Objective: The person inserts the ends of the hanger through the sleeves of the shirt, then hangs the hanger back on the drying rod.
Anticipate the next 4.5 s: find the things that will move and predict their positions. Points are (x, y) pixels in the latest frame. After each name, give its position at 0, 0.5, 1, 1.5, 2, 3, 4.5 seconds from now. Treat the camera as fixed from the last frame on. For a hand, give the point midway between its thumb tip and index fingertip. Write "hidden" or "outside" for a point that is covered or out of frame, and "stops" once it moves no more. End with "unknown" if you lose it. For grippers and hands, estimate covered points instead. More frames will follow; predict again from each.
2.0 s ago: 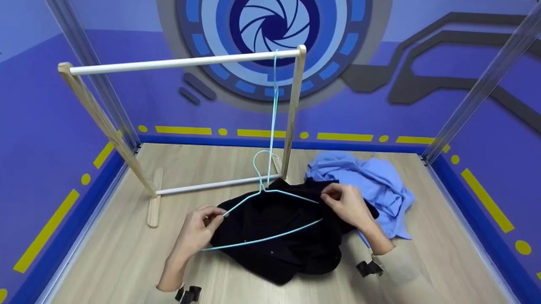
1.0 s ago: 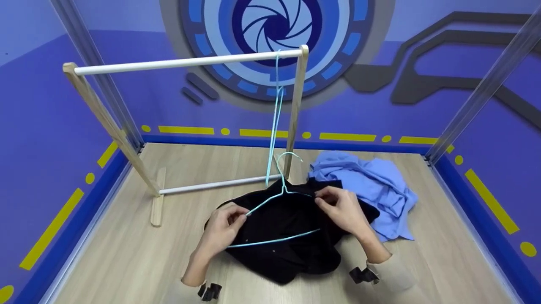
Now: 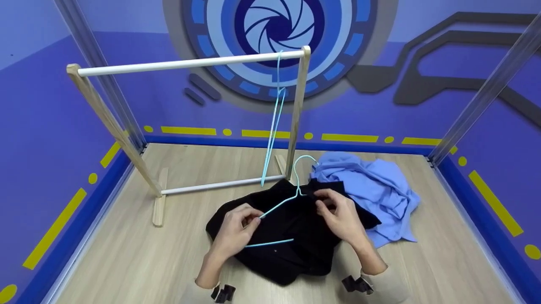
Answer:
teal wire hanger: (298, 196) (309, 200) (312, 205) (315, 201) (321, 197) (326, 190) (328, 188)
left hand: (265, 221) (272, 224) (272, 225) (269, 219) (249, 205) (264, 222) (250, 206)
right hand: (317, 201) (315, 201) (317, 207) (320, 204) (324, 201) (330, 194) (332, 195)

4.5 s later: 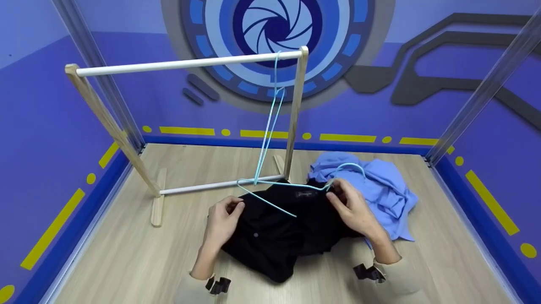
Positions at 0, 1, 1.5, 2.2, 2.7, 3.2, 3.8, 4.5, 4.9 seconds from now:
teal wire hanger: (325, 187) (329, 192) (329, 193) (326, 197) (322, 197) (319, 198) stops
left hand: (248, 205) (244, 202) (241, 197) (245, 197) (264, 211) (272, 213) (262, 208) (269, 213) (265, 210)
right hand: (330, 194) (330, 196) (331, 198) (327, 201) (323, 199) (320, 201) stops

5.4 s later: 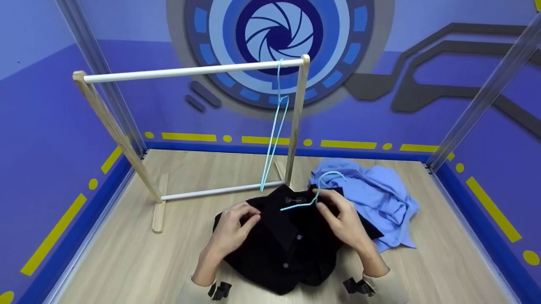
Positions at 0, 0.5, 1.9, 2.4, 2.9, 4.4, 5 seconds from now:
teal wire hanger: (314, 202) (304, 199) (260, 190) (256, 185) (248, 178) (212, 158) (207, 151)
black button-up shirt: (292, 237) (289, 238) (277, 232) (271, 231) (267, 226) (251, 208) (245, 203)
left hand: (264, 218) (257, 218) (231, 215) (219, 214) (213, 213) (185, 212) (181, 209)
right hand: (319, 201) (324, 197) (332, 215) (334, 215) (331, 217) (321, 236) (309, 246)

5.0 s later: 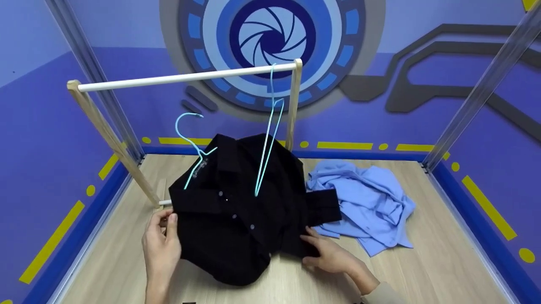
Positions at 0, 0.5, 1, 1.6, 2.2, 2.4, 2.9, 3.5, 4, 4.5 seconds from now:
teal wire hanger: (202, 156) (190, 144) (190, 135) (188, 126) (183, 117) (184, 116) (188, 117) (191, 118) (184, 117) (184, 117)
black button-up shirt: (242, 207) (234, 199) (232, 193) (228, 186) (224, 180) (224, 180) (226, 183) (224, 185) (221, 185) (213, 185)
left hand: (177, 214) (173, 208) (173, 200) (171, 193) (165, 186) (165, 183) (167, 181) (167, 180) (166, 182) (197, 191)
right hand: (306, 248) (293, 252) (287, 254) (283, 255) (281, 256) unknown

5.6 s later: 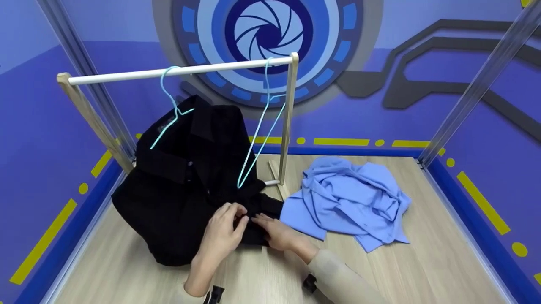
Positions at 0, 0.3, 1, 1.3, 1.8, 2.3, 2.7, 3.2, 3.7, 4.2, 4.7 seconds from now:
light blue shirt: (352, 198) (352, 198) (352, 198) (352, 198) (352, 198) (349, 198) (349, 198) (346, 202) (342, 210) (340, 217) (337, 222)
left hand: (250, 218) (255, 224) (255, 227) (255, 227) (255, 229) (255, 229) (257, 232) (258, 235) stops
right hand: (263, 230) (262, 228) (299, 202) (326, 189) (355, 185) (357, 191) (355, 198) (353, 206) (351, 214) (349, 221) (346, 225)

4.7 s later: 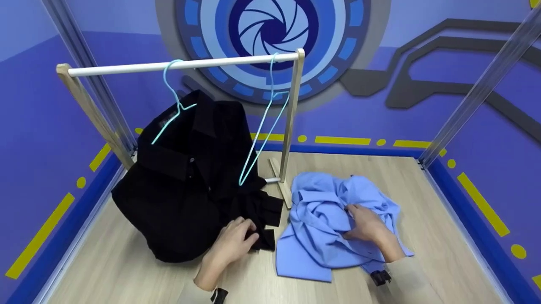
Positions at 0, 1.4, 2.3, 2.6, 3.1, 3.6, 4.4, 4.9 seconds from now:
light blue shirt: (338, 221) (312, 228) (312, 227) (313, 228) (314, 228) stops
left hand: (259, 235) (268, 223) (277, 212) (277, 209) (276, 209) (277, 210) (276, 207) (275, 204)
right hand: (346, 224) (318, 225) (318, 223) (323, 222) (344, 213) (361, 214) (361, 215) (357, 205)

